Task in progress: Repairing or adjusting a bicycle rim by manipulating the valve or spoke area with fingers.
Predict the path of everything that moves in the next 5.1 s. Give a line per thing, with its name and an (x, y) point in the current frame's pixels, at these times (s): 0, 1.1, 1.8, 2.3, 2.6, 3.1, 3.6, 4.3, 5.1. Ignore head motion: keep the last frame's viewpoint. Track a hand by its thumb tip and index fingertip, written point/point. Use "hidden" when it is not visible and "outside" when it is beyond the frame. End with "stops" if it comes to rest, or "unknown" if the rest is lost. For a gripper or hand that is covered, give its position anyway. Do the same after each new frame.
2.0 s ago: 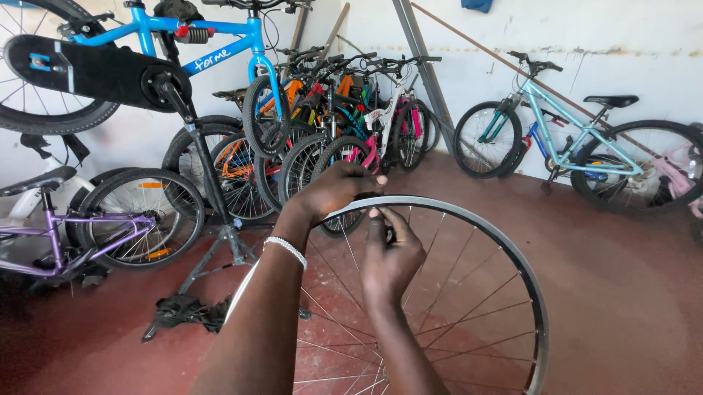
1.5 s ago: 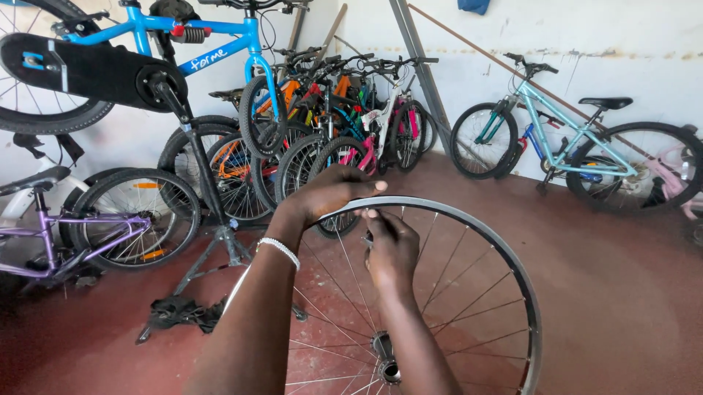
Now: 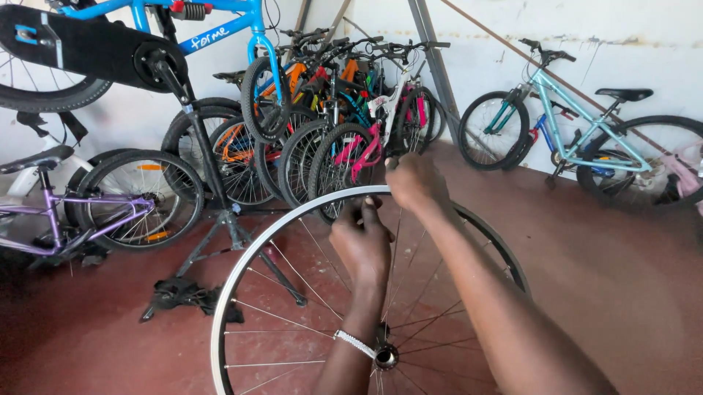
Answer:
small round metal spoke wrench: (392, 163) (391, 161) (391, 161) (392, 158) (414, 160) (462, 163) (400, 224) (403, 217) (385, 222)
left hand: (367, 202)/(380, 206) (369, 203)/(374, 205) (372, 205)/(367, 205) (373, 201)/(362, 205) (372, 118)/(362, 131) (400, 183)/(407, 177) (396, 189)/(399, 180) (397, 187)/(396, 180) (388, 177)/(389, 173)
right hand: (386, 166)/(400, 166) (390, 157)/(397, 169) (390, 158)/(400, 169) (391, 153)/(398, 174) (387, 146)/(401, 161) (501, 139)/(444, 152) (381, 211)/(395, 216) (408, 213)/(402, 205) (400, 218)/(385, 212)

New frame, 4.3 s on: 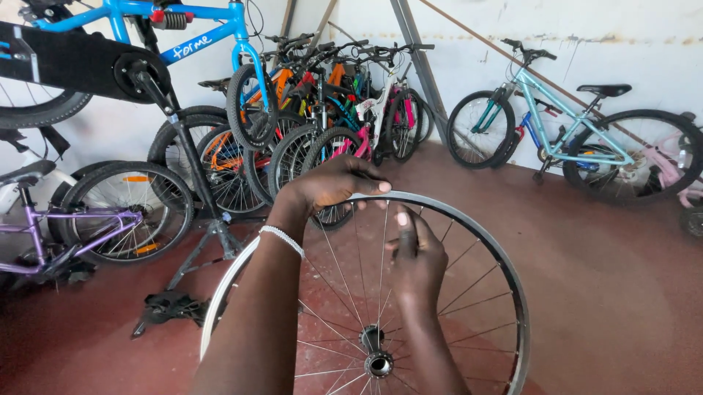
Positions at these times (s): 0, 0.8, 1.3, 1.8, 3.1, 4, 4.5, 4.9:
small round metal spoke wrench: (400, 223) (382, 228) (388, 223) (389, 221) (384, 213) stops
left hand: (393, 192)/(391, 185) (383, 182)/(384, 177) (379, 180)/(380, 178) (384, 181)/(376, 188) (390, 192)/(386, 191) stops
right hand: (405, 219)/(398, 210) (397, 223)/(381, 218) (398, 221)/(396, 214) (391, 230)/(390, 220) (401, 218)/(398, 220) (401, 212)/(396, 218) (400, 222)/(389, 215) (397, 211)/(378, 219)

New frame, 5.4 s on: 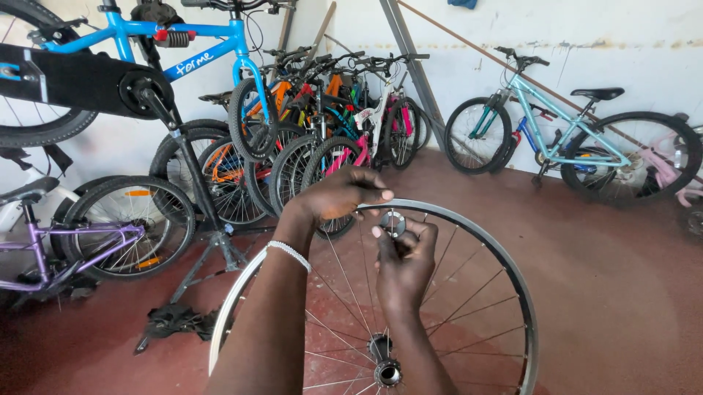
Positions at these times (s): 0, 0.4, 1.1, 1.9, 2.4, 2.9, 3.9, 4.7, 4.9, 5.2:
small round metal spoke wrench: (392, 224) (391, 221) (393, 223) (425, 194) (430, 193) stops
left hand: (389, 198)/(388, 199) (392, 199)/(390, 198) (392, 199)/(390, 198) (390, 193)/(379, 182) (402, 214)/(400, 217) (407, 216)/(412, 218) (405, 215)/(410, 216) (404, 212)/(410, 218) (404, 215)/(410, 216) (404, 220)/(406, 216)
right hand: (380, 230)/(403, 224) (386, 228)/(396, 222) (411, 217)/(391, 229) (426, 185)/(427, 206) (438, 184)/(440, 203) (437, 183)/(441, 202) (435, 181)/(438, 197) (439, 179)/(440, 198) stops

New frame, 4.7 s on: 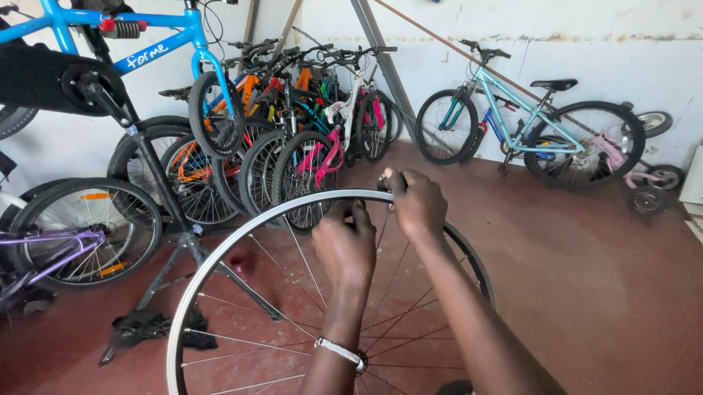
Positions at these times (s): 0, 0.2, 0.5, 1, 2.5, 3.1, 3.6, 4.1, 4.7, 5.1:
small round metal spoke wrench: (384, 182) (385, 182) (385, 182) (383, 182) (355, 175) (359, 178) (360, 175) (406, 167) (317, 218) (310, 214)
left hand: (355, 204)/(362, 210) (355, 206)/(361, 207) (355, 212)/(357, 208) (354, 204)/(359, 208) (307, 210)/(312, 203) (326, 209)/(327, 205) (278, 165)/(267, 178) (338, 179)/(337, 201) (325, 182)/(327, 197) (325, 182)/(325, 201)
right hand: (390, 170)/(393, 188) (390, 170)/(392, 187) (391, 169)/(393, 189) (390, 172)/(391, 190) (356, 162)/(370, 188) (359, 167)/(372, 188) (365, 163)/(366, 180) (415, 172)/(405, 170) (315, 232)/(313, 216) (310, 231)/(310, 205)

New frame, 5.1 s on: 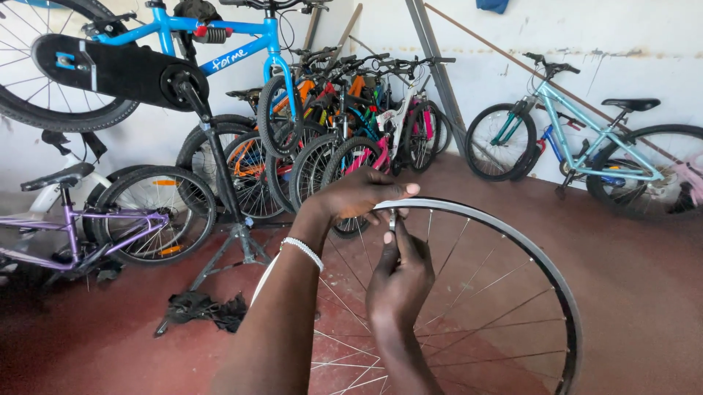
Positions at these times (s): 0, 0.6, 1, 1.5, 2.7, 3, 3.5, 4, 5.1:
left hand: (415, 190)/(407, 209) (414, 195)/(407, 194) (408, 191)/(402, 193) (409, 193)/(400, 200) (411, 205)/(399, 202) (407, 208)/(403, 204) (408, 211)/(400, 202) (407, 209)/(401, 203) (408, 210)/(398, 208)
right hand: (392, 237)/(394, 212) (383, 232)/(409, 223) (398, 236)/(390, 229) (388, 231)/(398, 225) (404, 231)/(400, 220) (411, 227)/(383, 227) (380, 232)/(394, 225) (406, 231)/(392, 231) (399, 237)/(391, 231)

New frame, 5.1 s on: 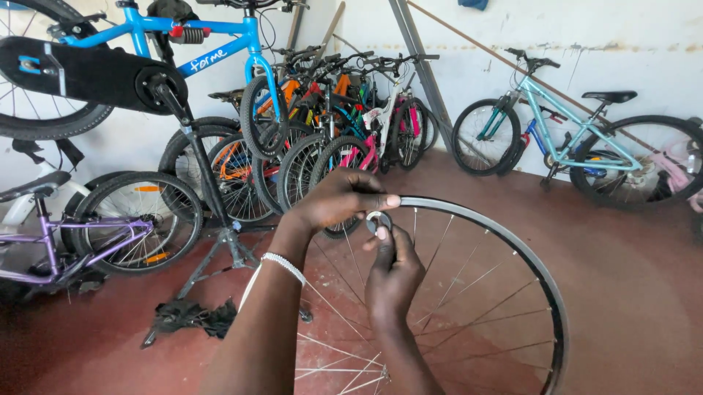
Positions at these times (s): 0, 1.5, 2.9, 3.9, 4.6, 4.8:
small round metal spoke wrench: (378, 223) (381, 219) (391, 180) stops
left hand: (396, 204)/(386, 203) (395, 196)/(385, 197) (369, 214)/(365, 224) (387, 214)/(387, 216) (389, 212)/(389, 215) (386, 210)/(395, 215)
right hand: (388, 232)/(380, 227) (385, 225)/(376, 226) (392, 179)/(395, 197) (393, 174)/(398, 191) stops

